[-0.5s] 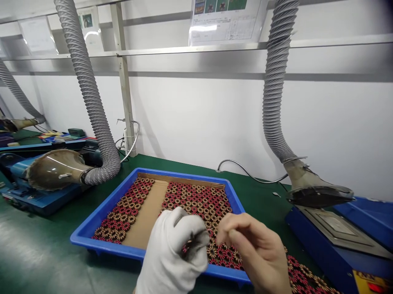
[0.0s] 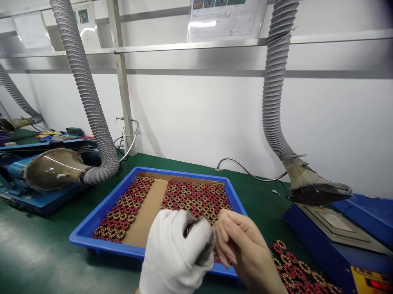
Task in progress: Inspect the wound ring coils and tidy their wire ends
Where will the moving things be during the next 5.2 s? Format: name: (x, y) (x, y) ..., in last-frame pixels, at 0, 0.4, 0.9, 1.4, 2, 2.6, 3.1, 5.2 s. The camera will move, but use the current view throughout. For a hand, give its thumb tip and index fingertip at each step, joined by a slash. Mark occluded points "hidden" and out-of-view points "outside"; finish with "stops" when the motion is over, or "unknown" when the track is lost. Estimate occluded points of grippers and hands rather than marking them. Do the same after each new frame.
copper-wound ring coil: (191, 229) (193, 233) (195, 229) (193, 233) (191, 237) (195, 244) (191, 240) (202, 218)
left hand: (198, 228)/(204, 232) (193, 231)/(207, 235) (201, 230)/(205, 229) (195, 228)/(204, 234) (194, 229)/(207, 234) (196, 235)/(206, 242) (195, 233)/(204, 242) (202, 226)/(207, 225)
right hand: (222, 214)/(226, 248) (211, 228)/(207, 230) (213, 219)/(221, 244) (214, 229)/(211, 245) (209, 235)/(209, 231) (217, 234)/(211, 245) (211, 240)/(209, 233) unknown

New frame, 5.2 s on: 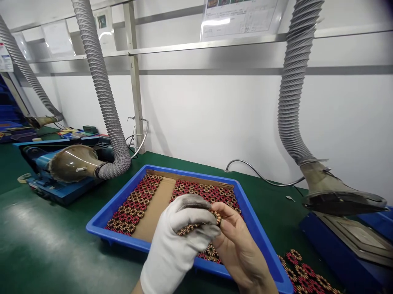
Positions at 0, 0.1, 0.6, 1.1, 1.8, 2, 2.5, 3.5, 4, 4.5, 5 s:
copper-wound ring coil: (215, 218) (210, 227) (203, 228) (219, 220) (202, 230) (205, 228) (204, 228) (205, 232) (210, 223) (202, 225) (201, 228)
left hand: (214, 227)/(220, 225) (205, 215)/(206, 221) (199, 211)/(202, 214) (213, 231)/(218, 214) (202, 213)/(202, 213) (187, 205)/(188, 200) (194, 218)/(199, 218) (202, 241)/(215, 222) (186, 214)/(189, 203) (190, 213)/(183, 208) (203, 223)/(205, 220)

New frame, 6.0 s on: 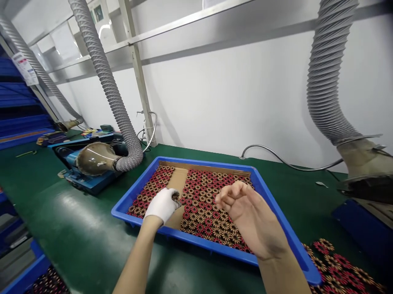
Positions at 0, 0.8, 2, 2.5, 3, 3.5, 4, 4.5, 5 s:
copper-wound ring coil: (176, 197) (178, 207) (181, 208) stops
red-wound ring coil: hidden hidden outside outside (268, 238) (247, 220) (242, 229) (236, 235) (229, 230)
left hand: (179, 201)/(178, 196) (178, 211)/(176, 211) outside outside (286, 248)/(280, 232) (278, 226)/(258, 220) (262, 235)/(255, 232) (256, 239)/(244, 238) (243, 239)/(239, 231)

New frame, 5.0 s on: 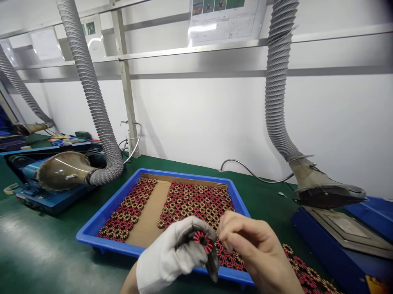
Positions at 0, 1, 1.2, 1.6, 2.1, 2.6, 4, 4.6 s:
red-wound ring coil: (202, 242) (205, 232) (206, 234) (205, 234) (205, 235) (206, 235) (194, 228) (210, 244)
left hand: (213, 250)/(212, 242) (201, 222)/(207, 226) (202, 226)/(206, 230) (201, 226)/(207, 230) (204, 225)/(211, 232) (203, 223)/(210, 232) (197, 232)/(203, 225) (234, 278)/(214, 242)
right hand: (225, 229)/(220, 243) (211, 227)/(213, 245) (211, 227)/(207, 237) (214, 231)/(212, 247) (210, 228)/(209, 242) (211, 224)/(210, 240) (210, 225)/(219, 246) (242, 220)/(239, 240)

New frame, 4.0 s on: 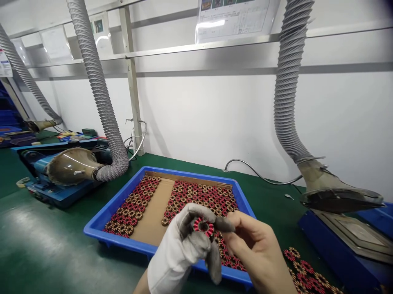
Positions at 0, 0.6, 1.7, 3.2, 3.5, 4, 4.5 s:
red-wound ring coil: (203, 228) (218, 244) (216, 230) (214, 235) (200, 232) (216, 239) (216, 232)
left hand: (207, 232)/(212, 225) (245, 281)/(221, 243) (211, 224)/(215, 220) (226, 243)/(226, 230) (204, 243)/(210, 229) (243, 277)/(219, 231) (222, 233)/(222, 230)
right hand: (218, 225)/(227, 247) (253, 222)/(249, 242) (225, 229)/(222, 242) (233, 230)/(231, 248) (218, 223)/(224, 245) (221, 234)/(222, 253) (223, 229)/(225, 248)

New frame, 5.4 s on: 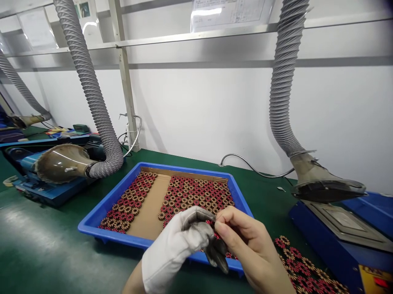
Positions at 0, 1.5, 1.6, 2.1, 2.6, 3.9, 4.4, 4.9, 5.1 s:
red-wound ring coil: (212, 227) (202, 222) (208, 229) (213, 231) (202, 229) (191, 233) (191, 238) (188, 236) (192, 237)
left hand: (213, 222)/(215, 227) (207, 225)/(208, 219) (224, 230)/(216, 230) (229, 237)/(221, 234) (217, 234)/(218, 232) (196, 224)/(205, 228) (190, 229)/(202, 234) (193, 239)/(207, 242) (188, 238)/(204, 240)
right hand: (217, 218)/(219, 239) (222, 224)/(225, 242) (226, 223)/(214, 217) (218, 233)/(216, 237) (218, 214)/(221, 235) (214, 226)/(206, 223) (224, 220)/(218, 236) (213, 232)/(206, 239) (228, 225)/(225, 236)

